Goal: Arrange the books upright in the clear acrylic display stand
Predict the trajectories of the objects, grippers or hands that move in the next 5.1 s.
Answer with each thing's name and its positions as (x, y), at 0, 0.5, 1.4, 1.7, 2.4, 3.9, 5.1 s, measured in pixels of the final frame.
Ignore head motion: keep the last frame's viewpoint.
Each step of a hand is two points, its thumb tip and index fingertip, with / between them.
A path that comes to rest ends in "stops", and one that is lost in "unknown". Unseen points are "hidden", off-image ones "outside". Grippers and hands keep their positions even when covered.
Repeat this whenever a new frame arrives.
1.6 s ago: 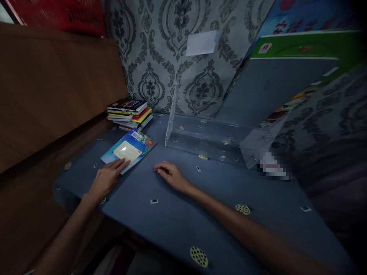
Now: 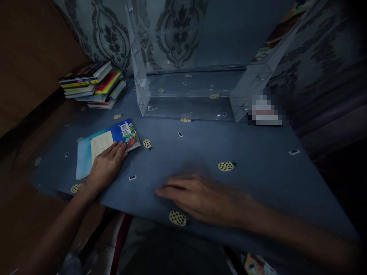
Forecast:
blue children's book with cartoon fish cover: (107, 147) (133, 145) (154, 144) (154, 144) (152, 144) (155, 145) (155, 145)
left hand: (126, 153)/(127, 144) (145, 159)/(151, 154) (180, 163)/(176, 150) (176, 157)/(174, 149) (176, 166)/(177, 154) (175, 163)/(178, 156) (173, 163)/(180, 159)
right hand: (169, 197)/(155, 200) (187, 164)/(175, 164) (194, 160)/(182, 161) (193, 160)/(180, 161) (191, 166)/(180, 166) (195, 162)/(183, 161) (193, 165)/(182, 168)

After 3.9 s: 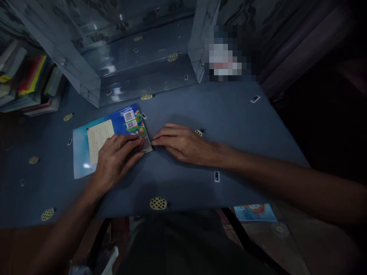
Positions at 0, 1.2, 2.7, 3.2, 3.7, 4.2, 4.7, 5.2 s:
blue children's book with cartoon fish cover: (111, 141) (111, 141) (106, 142) (108, 143) (101, 183) (84, 179) (93, 160) (115, 152)
left hand: (142, 152)/(144, 143) (140, 153)/(146, 146) (94, 181)/(102, 169) (82, 133)/(82, 124) (69, 171)/(80, 160) (11, 170)/(55, 154) (57, 150)/(56, 148) (106, 147)/(111, 138)
right hand: (162, 143)/(150, 147) (160, 148)/(152, 154) (159, 154)/(148, 154) (147, 157)/(142, 153) (148, 172)/(138, 151) (150, 151)/(139, 146) (128, 185)/(142, 173) (118, 189)/(125, 178)

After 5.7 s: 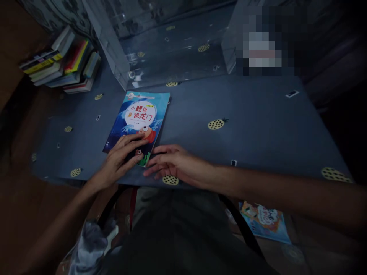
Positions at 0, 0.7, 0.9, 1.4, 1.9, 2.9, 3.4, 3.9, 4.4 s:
blue children's book with cartoon fish cover: (138, 126) (139, 126) (138, 125) (143, 122) (143, 119) (144, 117) (138, 120) (140, 127) (146, 137)
left hand: (142, 155)/(149, 141) (149, 163)/(151, 143) (148, 162)/(151, 144) (152, 142)/(155, 133) (177, 113)/(177, 105) (176, 110)/(176, 107) (175, 113)/(176, 108) (141, 105)/(140, 96) (133, 107)/(129, 110)
right hand: (150, 162)/(150, 156) (184, 131)/(171, 131) (184, 113)/(168, 106) (186, 101)/(172, 89) (192, 99)/(178, 88) (195, 99)/(179, 84) (188, 108)/(177, 110) (179, 111)/(174, 114) (161, 124)/(167, 101)

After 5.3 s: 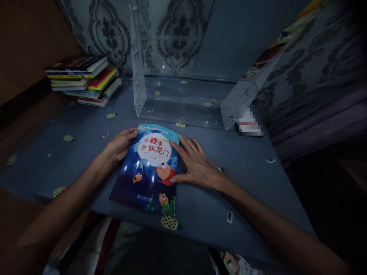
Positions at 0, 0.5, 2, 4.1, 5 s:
blue children's book with cartoon fish cover: (149, 165) (149, 165) (152, 170) (158, 161) (161, 169)
left hand: (140, 133)/(139, 132) (141, 132)/(138, 129) (148, 131)/(149, 130) (160, 211)/(171, 206) (149, 150)/(146, 136)
right hand: (168, 183)/(169, 141) (169, 184)/(169, 142) (186, 148)/(185, 135) (176, 193)/(164, 175) (162, 220)/(170, 166)

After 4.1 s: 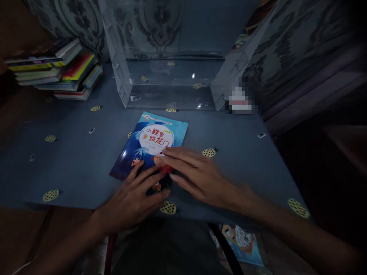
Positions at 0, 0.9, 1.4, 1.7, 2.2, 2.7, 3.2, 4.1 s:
blue children's book with cartoon fish cover: (151, 150) (155, 158) (154, 151) (168, 138) (179, 133) (178, 134) (169, 130) (174, 124)
left hand: (158, 199)/(169, 193) (140, 140)/(136, 127) unknown
right hand: (172, 179)/(157, 163) (161, 207)/(164, 154) (168, 203)/(166, 145) (177, 161)/(187, 120) (229, 62)/(216, 80) (224, 73)/(207, 81) (192, 115)/(183, 117) (186, 129)/(182, 122)

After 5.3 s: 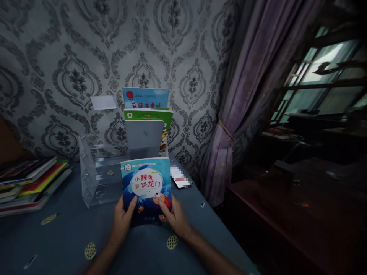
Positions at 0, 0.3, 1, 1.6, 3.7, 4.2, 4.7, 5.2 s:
blue children's book with cartoon fish cover: (147, 191) (147, 192) (146, 189) (148, 178) (148, 123) (149, 122) (144, 126) (145, 133)
left hand: (137, 195)/(136, 190) (136, 197)/(134, 189) (132, 203)/(131, 199) (133, 192)/(129, 193) (134, 138)/(128, 140) (134, 138)/(128, 139) (132, 140)/(127, 143) (132, 146)/(127, 150)
right hand: (158, 200)/(155, 193) (162, 197)/(157, 189) (160, 195)/(157, 195) (162, 186)/(159, 183) (161, 133)/(162, 133) (161, 132)/(161, 128) (159, 134)/(159, 132) (161, 141)/(161, 140)

